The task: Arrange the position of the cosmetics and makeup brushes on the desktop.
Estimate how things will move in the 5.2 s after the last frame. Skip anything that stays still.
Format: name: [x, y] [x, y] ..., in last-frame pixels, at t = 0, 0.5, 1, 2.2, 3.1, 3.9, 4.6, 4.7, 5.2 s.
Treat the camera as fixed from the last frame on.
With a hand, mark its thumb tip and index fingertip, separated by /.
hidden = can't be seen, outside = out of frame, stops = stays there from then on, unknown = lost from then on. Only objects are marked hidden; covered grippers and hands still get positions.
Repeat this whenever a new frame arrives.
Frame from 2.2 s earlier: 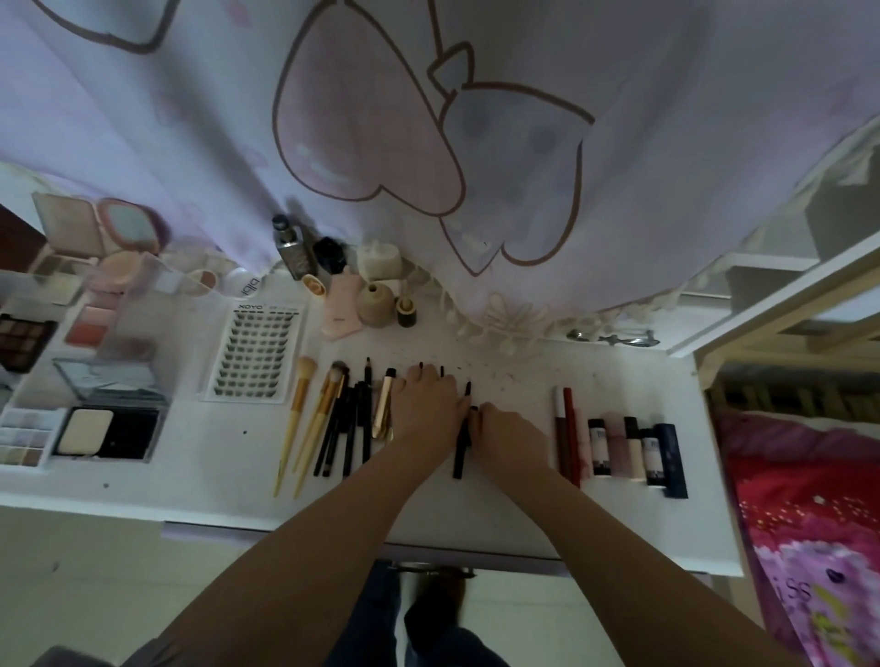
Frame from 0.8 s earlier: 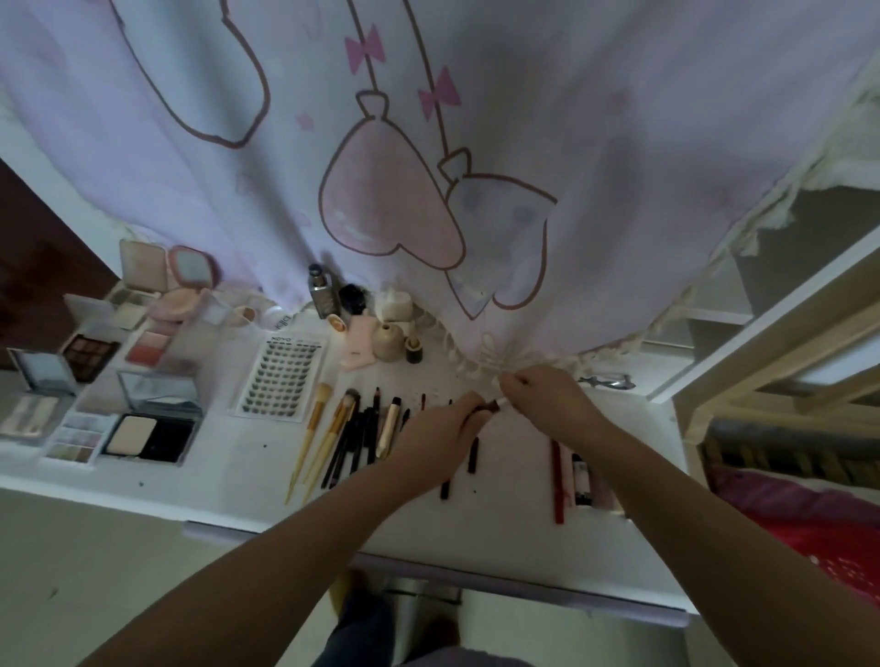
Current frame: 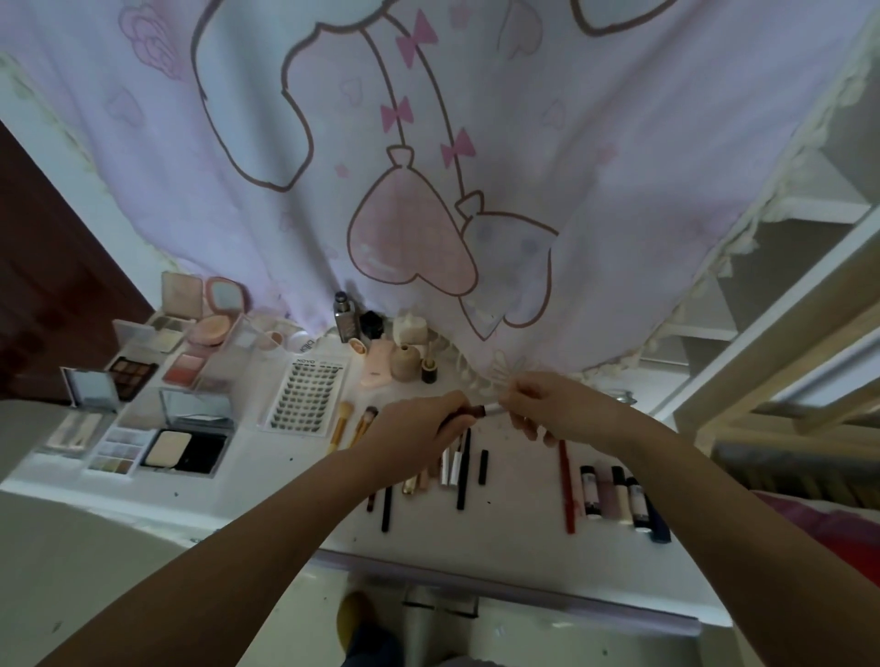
slim dark red lip gloss tube: [470, 413] [471, 415] [464, 425] [499, 451] hidden hidden [476, 469] stops
white-handled lip gloss wand: [494, 408] [496, 410] [497, 421] [527, 475] [482, 477] stops
red liner pen: [567, 488] [567, 488] [567, 488] [567, 488] [567, 507] [536, 424] [506, 443] [477, 443] [516, 465]
red liner cap: [562, 447] [562, 447] [562, 447] [562, 447] hidden [545, 424] [543, 440] [566, 439] [539, 463]
left hand: [472, 411]/[466, 412] [470, 416]/[466, 417] [461, 427]/[460, 427] [502, 452]/[481, 446] [500, 447]/[484, 443] [530, 429]/[527, 440] [506, 446]/[498, 458] [479, 449]/[473, 462] [519, 438]/[502, 457]
right hand: [494, 388]/[504, 412] [493, 382]/[504, 418] [491, 399]/[498, 423] [525, 484]/[529, 497] [530, 440]/[541, 453] [541, 406]/[540, 430] [546, 429]/[538, 451] [568, 429]/[556, 446] [540, 460]/[545, 470]

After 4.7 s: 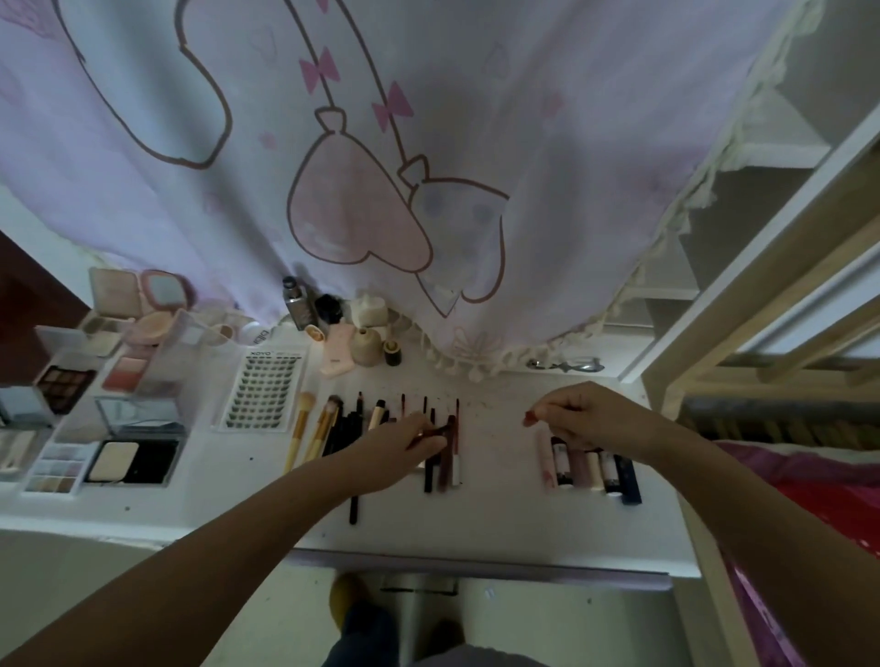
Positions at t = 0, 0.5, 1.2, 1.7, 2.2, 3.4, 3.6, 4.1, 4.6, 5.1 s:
red liner pen: [435, 432] [479, 455] [470, 474] stops
red liner cap: [531, 417] [510, 439] hidden hidden [488, 462] stops
pale pink and silver lipstick: [545, 463] [545, 463] [545, 463] [538, 440] [501, 410] [511, 408] stops
pink lip tint bottle with black base: [562, 468] [562, 468] [562, 468] [562, 468] [562, 468] [562, 468] [562, 468] [562, 468] [550, 453] [519, 424]
black lip tint applicator cap with label: [558, 443] [558, 443] hidden hidden hidden hidden hidden hidden hidden [526, 410]
left hand: [444, 433]/[439, 447] [488, 416]/[473, 436] [526, 436]/[514, 436] [528, 438]/[517, 450] [507, 412]/[494, 412] [510, 411]/[504, 403] [506, 421]/[502, 410] [555, 477]/[536, 488] [537, 458]/[521, 456] [524, 423]/[514, 439]
right hand: [532, 406]/[521, 424] [511, 437]/[517, 446] [544, 403]/[550, 408] [525, 399]/[537, 417] [494, 402]/[503, 435] [528, 401]/[527, 399] [526, 402]/[528, 388] [541, 426]/[550, 429] [537, 423]/[549, 444] [526, 399]/[535, 422]

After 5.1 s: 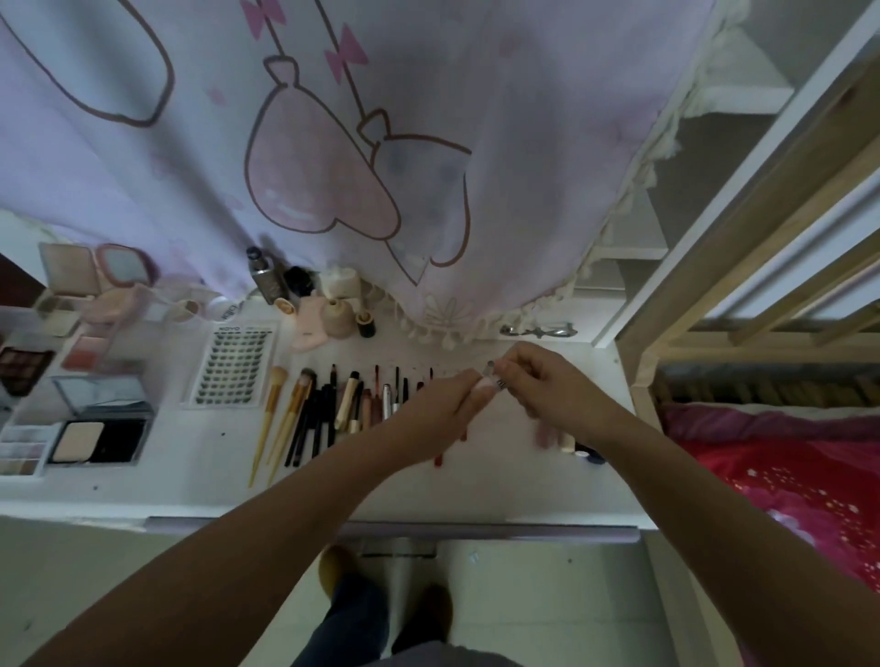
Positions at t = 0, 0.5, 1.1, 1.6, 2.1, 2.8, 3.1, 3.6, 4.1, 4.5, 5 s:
pink lip tint bottle with black base: [485, 385] [476, 387] [457, 428] [553, 419] [526, 449] [480, 416] [483, 403] [487, 396] stops
black lip tint applicator cap with label: [495, 373] [494, 386] [485, 430] [585, 418] [608, 425] [523, 401] [513, 400] [504, 396] stops
frosted mauve lip gloss tube: [546, 435] [546, 435] [546, 435] [546, 435] [546, 435] [546, 435] [546, 435] [546, 435] [546, 435] [548, 409] [549, 409]
left hand: [492, 384]/[483, 401] [484, 388]/[476, 396] [466, 429]/[459, 421] [559, 418]/[542, 408] [529, 444]/[510, 462] [484, 416]/[496, 423] [488, 408]/[481, 405] [491, 401]/[479, 400] [546, 438]/[536, 438] [551, 414]/[530, 425] [556, 408]/[551, 429]
right hand: [494, 360]/[503, 383] [493, 361]/[485, 375] [486, 385]/[482, 418] [574, 400]/[572, 416] [602, 423]/[598, 421] [517, 412]/[516, 400] [507, 409]/[510, 399] [500, 404]/[505, 399] [551, 379]/[540, 383] [532, 377]/[551, 396] [547, 375]/[565, 414]

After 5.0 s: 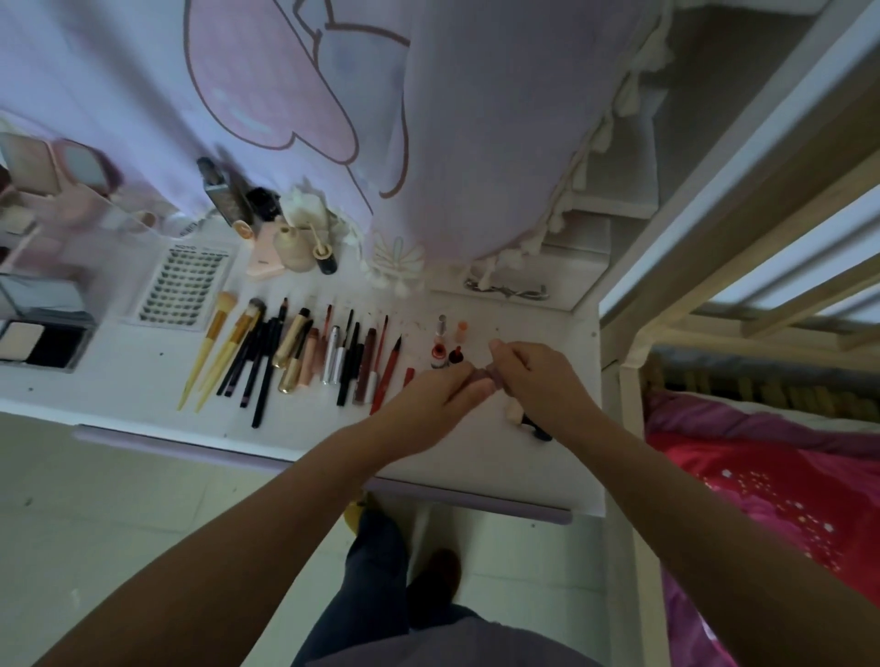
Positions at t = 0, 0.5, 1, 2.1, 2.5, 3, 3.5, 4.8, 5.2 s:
frosted mauve lip gloss tube: [481, 375] [466, 378] [464, 394] [378, 422] [415, 383] [429, 375] stops
mauve lip gloss applicator cap: [495, 370] [481, 376] [490, 392] [520, 406] [480, 397] [455, 381] stops
cream lip gloss tube: [514, 411] [514, 411] [514, 411] [514, 411] [514, 411] [514, 411] hidden [512, 385] [502, 371]
left hand: [491, 375]/[486, 398] [468, 376]/[464, 406] [462, 388]/[459, 422] [391, 398]/[398, 443] [416, 399]/[423, 390] [435, 383]/[425, 374] [415, 396]/[406, 375] [520, 376]/[513, 401] [511, 368]/[501, 374]
right hand: [488, 338]/[498, 383] [472, 346]/[472, 393] [482, 373]/[478, 388] [512, 410]/[511, 396] [472, 401]/[470, 390] [450, 382]/[453, 376] [498, 383]/[483, 357] [515, 346]/[531, 380] [520, 340]/[530, 378]

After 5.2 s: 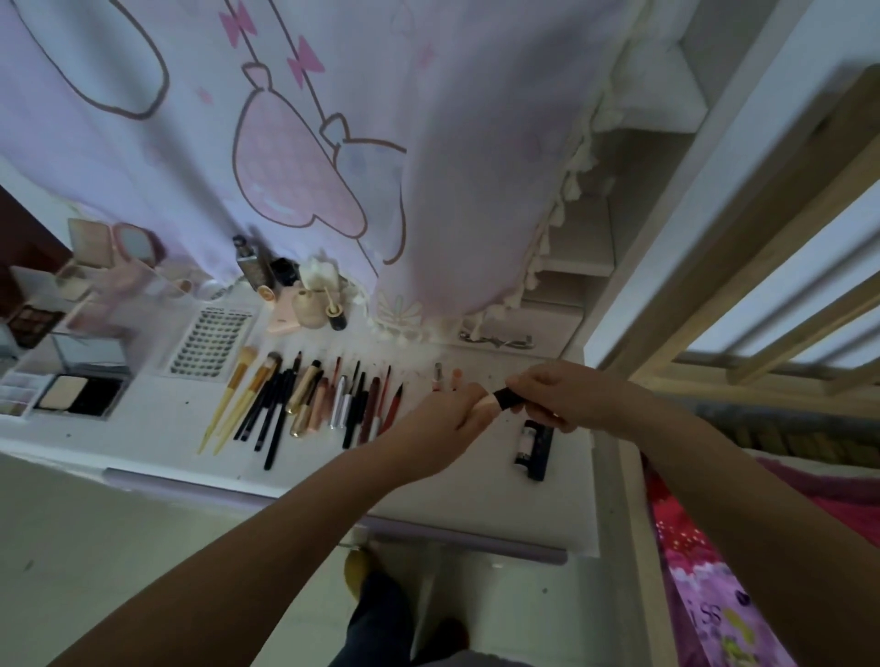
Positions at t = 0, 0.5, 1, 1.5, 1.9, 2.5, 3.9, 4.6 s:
cream lip gloss tube: [487, 406] [483, 416] [482, 422] [520, 416] [496, 396] [491, 386] stops
plain black lip gloss applicator cap: [507, 397] [509, 410] [531, 409] [560, 397] [519, 380] [508, 384] stops
pink lip tint bottle with black base: [525, 447] [525, 447] [525, 447] [525, 447] [525, 447] [525, 447] [500, 431] [476, 462]
left hand: [494, 403]/[488, 411] [493, 415]/[485, 432] [491, 416]/[483, 441] [528, 400]/[531, 431] [498, 388]/[503, 393] [496, 400]/[467, 375] [504, 426]/[501, 449] [485, 458]/[488, 463]
right hand: [501, 378]/[512, 412] [502, 389]/[503, 415] [531, 404]/[531, 414] [561, 402]/[554, 397] [517, 383]/[519, 376] [526, 391]/[522, 370] [505, 401]/[519, 441] [548, 428]/[541, 419]

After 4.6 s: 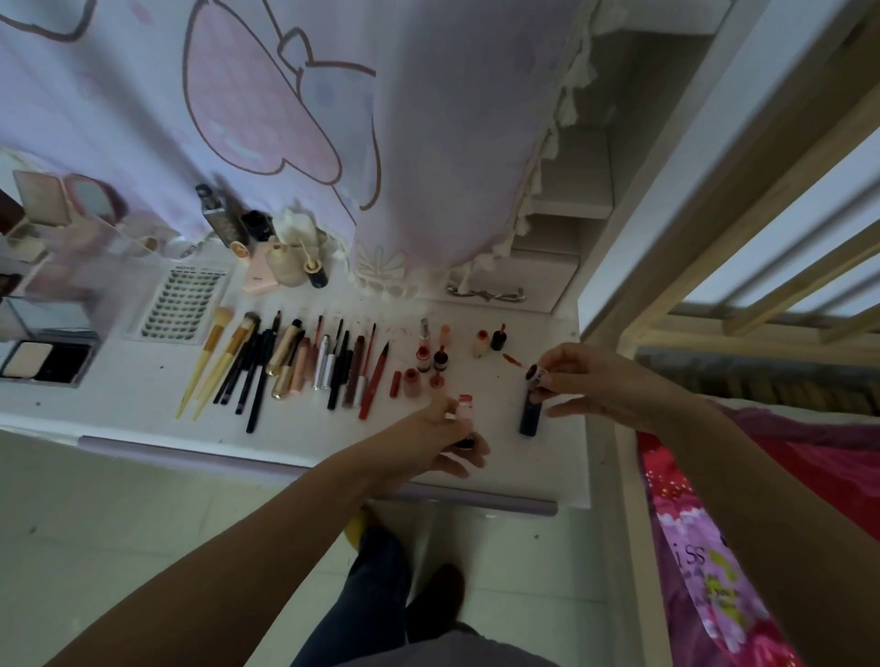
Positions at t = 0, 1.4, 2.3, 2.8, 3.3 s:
pink lip tint bottle with black base: [465, 419] [478, 377] stops
black lip tint applicator cap with label: [536, 375] [497, 372] stops
navy square lipstick: [529, 421] [530, 414] [456, 415] [463, 421] [462, 419]
navy square lipstick cap: [533, 400] [536, 386] [531, 402] [521, 403] [492, 413]
left hand: [474, 415]/[478, 420] [527, 414]/[510, 413] [463, 424]/[462, 436] [470, 430]/[467, 413] [467, 421]/[461, 412]
right hand: [540, 383]/[532, 375] [525, 372]/[546, 378] [532, 400]/[525, 411] [516, 403]/[518, 398] [486, 421]/[487, 410]

